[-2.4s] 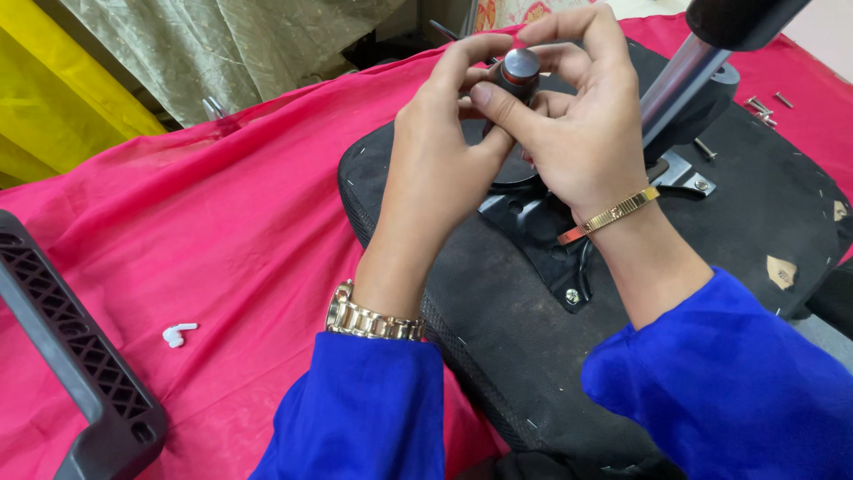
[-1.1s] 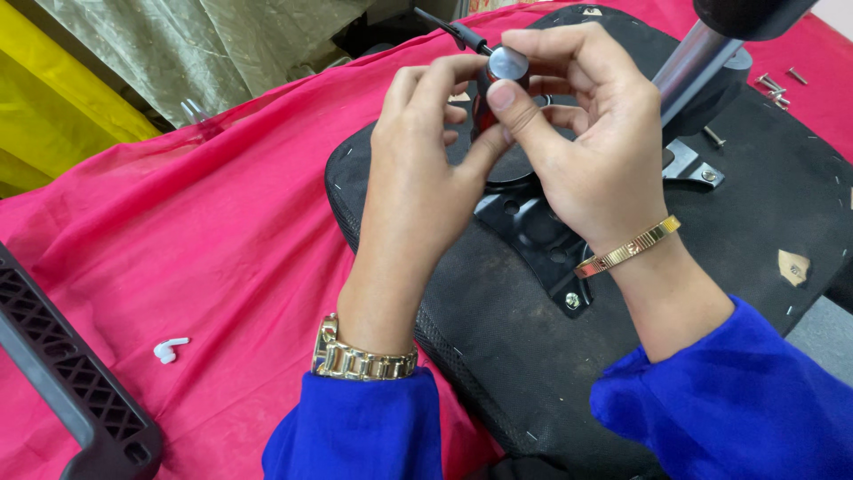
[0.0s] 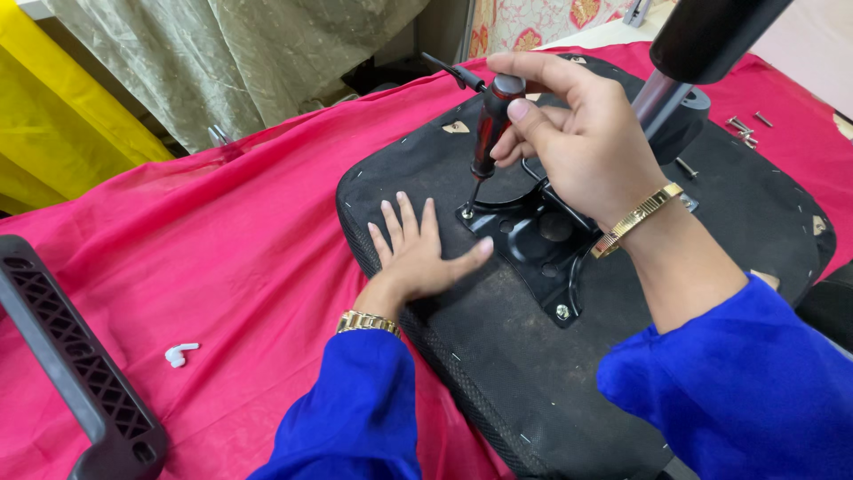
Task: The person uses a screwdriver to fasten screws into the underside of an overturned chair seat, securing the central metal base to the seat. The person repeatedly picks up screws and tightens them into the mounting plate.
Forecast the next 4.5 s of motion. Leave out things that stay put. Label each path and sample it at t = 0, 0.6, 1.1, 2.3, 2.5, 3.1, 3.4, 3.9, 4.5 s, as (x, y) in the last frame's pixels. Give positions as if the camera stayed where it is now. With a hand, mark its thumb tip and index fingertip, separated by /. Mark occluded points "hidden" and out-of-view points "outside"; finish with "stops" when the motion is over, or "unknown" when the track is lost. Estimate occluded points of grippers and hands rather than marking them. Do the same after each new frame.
red and black screwdriver: (490, 133) (495, 134) (486, 136) (500, 129) (496, 125) (510, 124) (500, 125) (489, 132) (496, 123)
left hand: (497, 260)/(424, 191) (494, 282)/(432, 199) (493, 269)/(433, 200) (490, 268)/(434, 199) stops
right hand: (509, 109)/(497, 68) (515, 99)/(507, 64) (500, 111)/(488, 75) (494, 82)/(506, 60) (513, 84)/(499, 58) (522, 77)/(513, 48) (513, 73)/(517, 55) (485, 93)/(481, 67) (494, 76)/(504, 64)

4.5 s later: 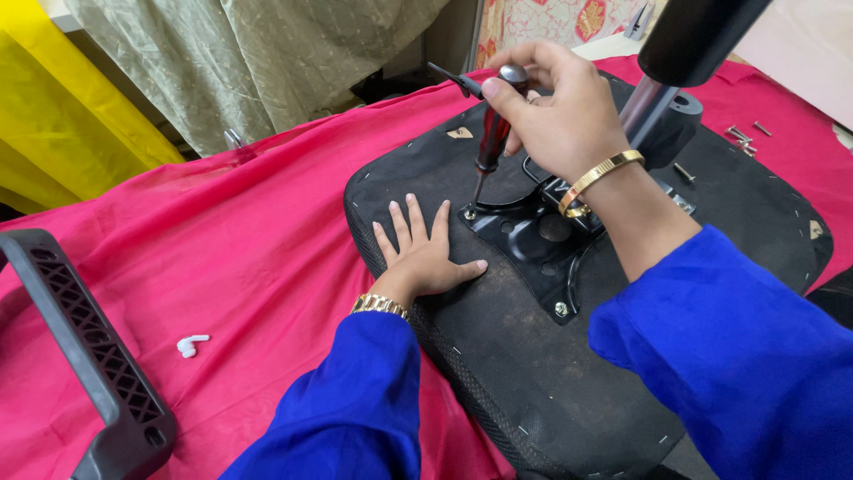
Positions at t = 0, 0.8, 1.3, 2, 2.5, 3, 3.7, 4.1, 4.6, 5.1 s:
red and black screwdriver: (493, 133) (474, 130) (481, 127) (482, 154) (479, 142) (468, 169) (518, 252) (608, 329) (619, 325) (715, 292)
left hand: (485, 269)/(440, 202) (489, 148)/(485, 139) (497, 161)/(490, 144) (498, 176)/(490, 161) (489, 177)/(480, 167) (481, 190)/(475, 159) (513, 272)/(498, 231) (509, 305)/(498, 258) (542, 301)/(517, 267) (670, 309)/(665, 284)
right hand: (491, 89)/(502, 78) (466, 109)/(473, 78) (481, 99)/(491, 61) (459, 37)/(485, 100) (465, 37)/(480, 95) (457, 58)/(473, 118) (473, 212)/(492, 250) (518, 345)/(554, 363) (592, 360)/(586, 318) (699, 312)/(679, 299)

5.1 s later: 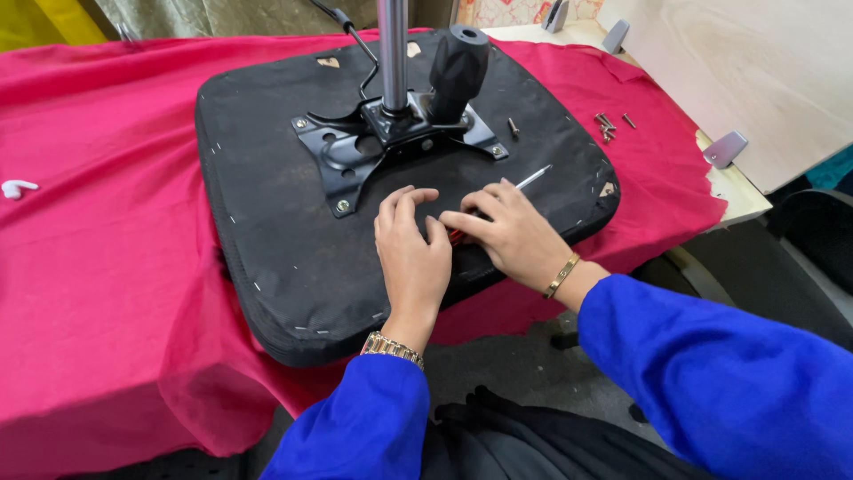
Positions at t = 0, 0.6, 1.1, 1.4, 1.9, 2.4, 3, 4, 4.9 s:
red and black screwdriver: (482, 216) (548, 179) (541, 180) (540, 185) (539, 189) (537, 192) (535, 194) (496, 175) (483, 165)
silver screw: (513, 127) (513, 127) (513, 127) (491, 147) (446, 186) (391, 234) (449, 263) (446, 258) (439, 261)
left hand: (431, 219)/(430, 197) (499, 160)/(523, 126) (506, 156)/(514, 149) (513, 141)/(514, 140) (520, 114)/(508, 115) (386, 215)/(379, 206) (447, 250)/(444, 239) (454, 266)/(445, 248) (443, 267)/(439, 249)
right hand: (472, 235)/(448, 216) (526, 209)/(532, 168) (524, 208)/(530, 171) (522, 212)/(528, 177) (524, 217)/(526, 184) (519, 220)/(521, 188) (513, 216)/(525, 188) (520, 144)/(500, 158) (468, 155)/(478, 133)

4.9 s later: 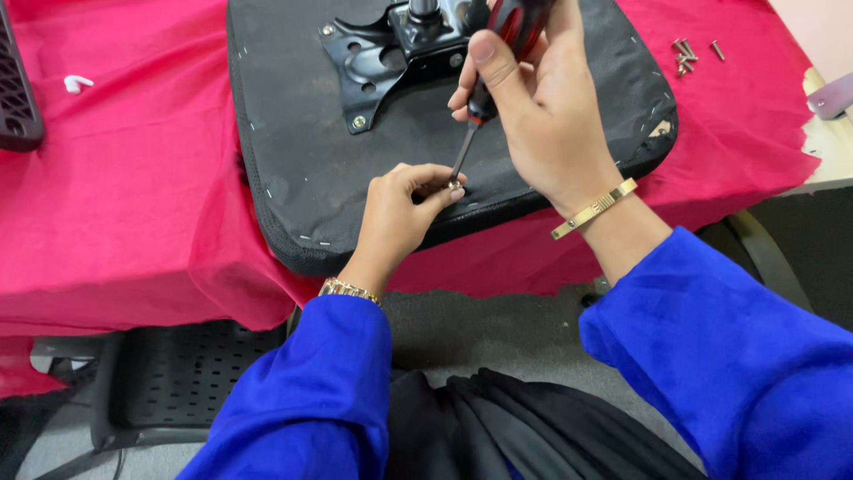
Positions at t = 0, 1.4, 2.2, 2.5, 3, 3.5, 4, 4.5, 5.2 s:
red and black screwdriver: (498, 60) (503, 55) (508, 61) (531, 71) (544, 72) (524, 78) (523, 80) (473, 62) (492, 69)
right hand: (480, 41)/(499, 22) (464, 102)/(491, 34) (448, 93)/(522, 32) (463, 80)/(548, 44) (476, 61)/(551, 39) (454, 71)/(531, 44) (451, 74)/(529, 44) (445, 99)/(462, 38) (471, 103)/(482, 43)

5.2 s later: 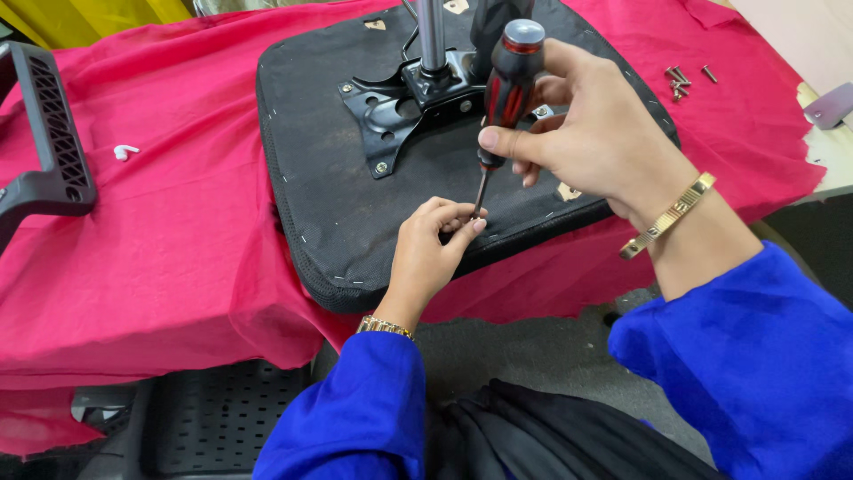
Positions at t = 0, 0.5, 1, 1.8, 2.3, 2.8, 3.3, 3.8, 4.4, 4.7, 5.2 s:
red and black screwdriver: (504, 107) (519, 114) (533, 115) (507, 119) (490, 108) (511, 99) (524, 98) (517, 104) (509, 111) (514, 99) (527, 106)
silver screw: (473, 221) (469, 215) (476, 223) (482, 219) (476, 227) (470, 231) (480, 228) (491, 228) (490, 229) (489, 224) (479, 230)
left hand: (482, 223)/(481, 210) (478, 221)/(472, 211) (488, 224)/(476, 213) (483, 218)/(474, 211) (496, 225)/(485, 216) (498, 228)/(481, 220) (495, 228)/(483, 210) (493, 229)/(491, 213) (502, 230)/(483, 230) stops
right hand: (486, 138)/(492, 84) (502, 149)/(512, 78) (504, 125)/(546, 68) (500, 93)/(537, 34) (491, 96)/(488, 19) (517, 83)/(497, 37) (530, 73)/(516, 30) (534, 86)/(525, 14) (518, 76)/(513, 22) (508, 69)/(502, 10) (520, 63)/(518, 9)

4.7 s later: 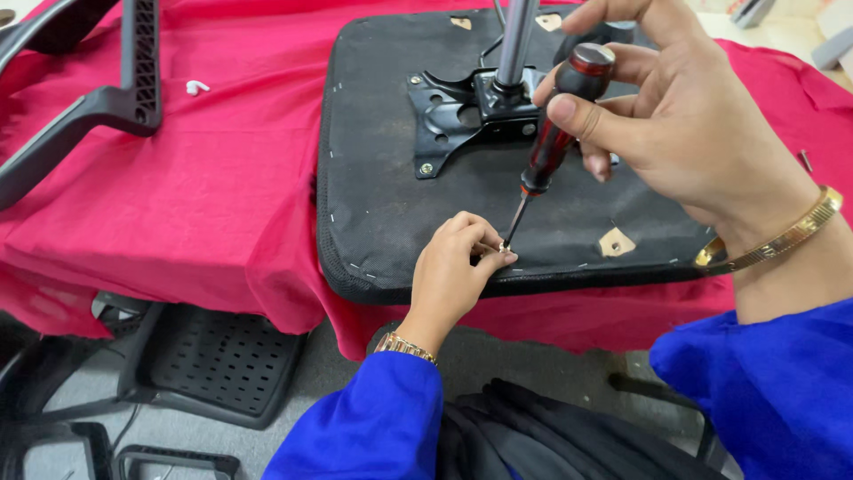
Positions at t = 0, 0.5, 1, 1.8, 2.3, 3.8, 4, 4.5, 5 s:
red and black screwdriver: (553, 137) (565, 148) (562, 155) (540, 158) (546, 156) (559, 162) (568, 149) (592, 146) (582, 162)
left hand: (513, 257)/(496, 253) (516, 263)/(499, 253) (509, 261)/(503, 252) (510, 262)/(494, 253) (512, 259)/(495, 253) (492, 276)/(488, 217) (475, 249)/(463, 184) (629, 163)/(584, 95) (501, 158)/(481, 144)
right hand: (554, 105)/(566, 42) (569, 102)/(583, 45) (577, 87)/(588, 66) (582, 75)/(539, 77) (572, 70)/(548, 64) (566, 115)/(584, 79) (585, 104)/(571, 68) (576, 119)/(579, 84) (584, 105)/(579, 100)

